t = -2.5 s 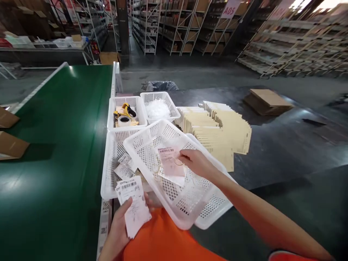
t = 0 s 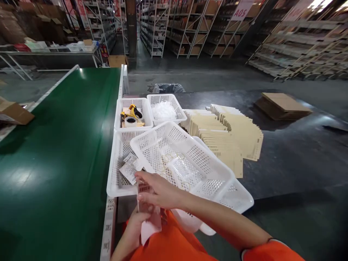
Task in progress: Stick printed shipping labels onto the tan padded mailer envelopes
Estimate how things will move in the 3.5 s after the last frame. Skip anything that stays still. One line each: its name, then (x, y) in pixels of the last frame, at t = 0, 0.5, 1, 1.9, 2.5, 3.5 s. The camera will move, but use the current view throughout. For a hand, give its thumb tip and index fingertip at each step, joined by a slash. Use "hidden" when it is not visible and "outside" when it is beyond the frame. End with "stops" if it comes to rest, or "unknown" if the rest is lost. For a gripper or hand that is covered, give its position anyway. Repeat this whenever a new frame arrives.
stack of white shipping labels: (148, 214) (147, 193) (115, 189) (115, 198) (115, 211) (136, 198)
large white perforated plastic basket: (182, 168) (188, 162) (143, 117) (186, 158) (206, 177) (206, 177)
small white shipping label bundle: (128, 173) (128, 173) (128, 173) (128, 173) (128, 172) (138, 183)
left hand: (154, 210)/(156, 201) (148, 183)/(157, 188) (115, 184)/(116, 178) (115, 191)/(117, 184) (112, 203)/(119, 195) unknown
right hand: (136, 193)/(134, 176) (208, 145)/(211, 147) (177, 142)/(177, 150) unknown

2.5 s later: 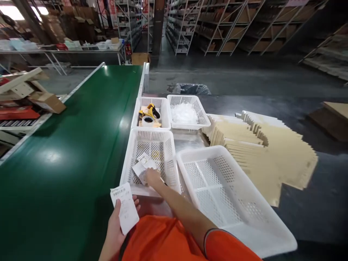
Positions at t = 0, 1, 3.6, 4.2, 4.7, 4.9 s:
stack of white shipping labels: (125, 207) (147, 201) (137, 195) (137, 191) stops
black and white pen: hidden hidden (149, 179) (154, 194) (154, 190) (154, 189)
small white shipping label bundle: (141, 172) (152, 188) hidden hidden hidden hidden
right hand: (146, 176)/(147, 172) (141, 176)/(131, 174) (144, 181)/(140, 180) (138, 199)/(150, 203) (139, 196)/(150, 201) (140, 196)/(151, 200)

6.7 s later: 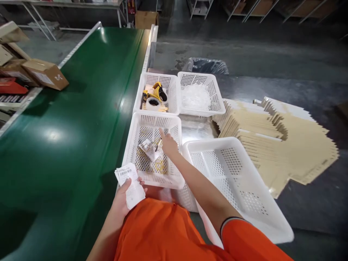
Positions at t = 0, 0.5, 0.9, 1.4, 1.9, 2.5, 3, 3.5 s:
stack of white shipping labels: (130, 185) (132, 182) (138, 178) (145, 190) (147, 197) (149, 203) (147, 204) (154, 207)
small white shipping label bundle: (149, 149) (143, 147) (149, 165) hidden hidden hidden hidden hidden
left hand: (134, 179)/(136, 172) (134, 175)/(137, 172) (139, 164)/(145, 162) (150, 185)/(150, 178) (153, 192)/(155, 198) (156, 198)/(161, 198) (147, 195)/(157, 197) (167, 216)/(164, 206)
right hand: (165, 143)/(160, 133) (155, 152)/(153, 151) (156, 166)/(154, 156) (146, 186)/(144, 186) (177, 149)/(180, 153) (145, 179)/(137, 173) (153, 191)/(148, 174) (154, 212)/(153, 206)

